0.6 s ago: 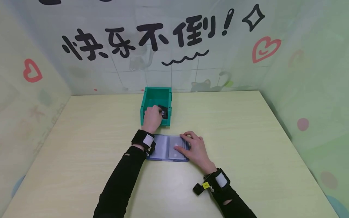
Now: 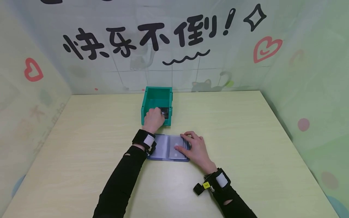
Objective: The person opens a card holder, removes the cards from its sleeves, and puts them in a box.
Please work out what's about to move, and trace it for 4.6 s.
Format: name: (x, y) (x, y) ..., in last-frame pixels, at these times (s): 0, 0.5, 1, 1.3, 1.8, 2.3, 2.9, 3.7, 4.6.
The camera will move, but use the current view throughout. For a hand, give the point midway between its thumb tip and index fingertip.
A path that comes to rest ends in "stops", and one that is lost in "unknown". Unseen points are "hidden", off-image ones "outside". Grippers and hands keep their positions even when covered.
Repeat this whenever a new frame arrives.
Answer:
left hand: (160, 117) (161, 114) (167, 145) (167, 148) (167, 147) (166, 144) (161, 146) (161, 142) (167, 143)

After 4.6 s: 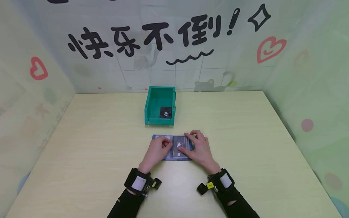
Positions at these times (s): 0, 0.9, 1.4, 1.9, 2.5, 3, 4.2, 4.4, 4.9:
black VIP card: (180, 147) (180, 147) (178, 147) (175, 147) (170, 146) (166, 144) (163, 113) (162, 109) (165, 109)
left hand: (170, 143) (170, 143) (168, 143) (169, 145) (165, 143) (163, 139) (157, 109) (157, 105) (160, 105)

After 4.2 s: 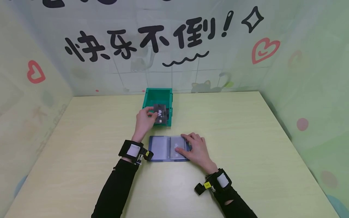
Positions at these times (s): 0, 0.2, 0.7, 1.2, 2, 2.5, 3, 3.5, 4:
left hand: (154, 110) (154, 107) (157, 106) (159, 110) (162, 118) (162, 114) (164, 140) (164, 145) (165, 141)

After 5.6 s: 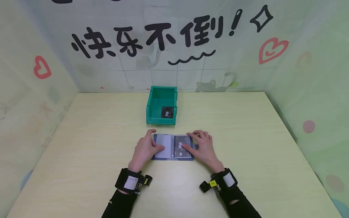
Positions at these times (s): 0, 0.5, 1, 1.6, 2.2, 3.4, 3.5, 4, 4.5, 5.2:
black VIP card: (182, 147) (182, 147) (181, 147) (180, 147) (178, 147) (169, 145) (169, 145) (165, 142) (164, 132) (162, 116)
left hand: (158, 138) (171, 143) (171, 144) (172, 144) (171, 143) (165, 139) (164, 139) (160, 136) (159, 126) (157, 111)

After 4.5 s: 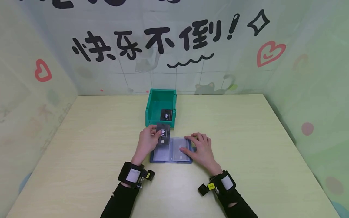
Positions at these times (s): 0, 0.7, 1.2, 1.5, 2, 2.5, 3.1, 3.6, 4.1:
black VIP card: (163, 134) (161, 118) (163, 110) (166, 110) (167, 113) stops
left hand: (158, 128) (156, 113) (159, 106) (161, 105) (164, 111) (165, 119) (169, 130) (168, 148) (167, 144)

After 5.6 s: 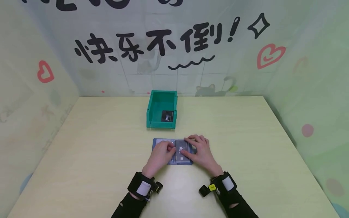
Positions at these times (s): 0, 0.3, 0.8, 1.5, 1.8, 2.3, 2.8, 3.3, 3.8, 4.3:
black VIP card: (182, 151) (182, 151) (181, 151) (181, 151) (181, 151) (179, 151) (176, 151) (170, 149) (163, 141) (164, 116)
left hand: (173, 147) (172, 147) (171, 147) (171, 148) (171, 148) (170, 148) (170, 149) (165, 145) (158, 135) (158, 112)

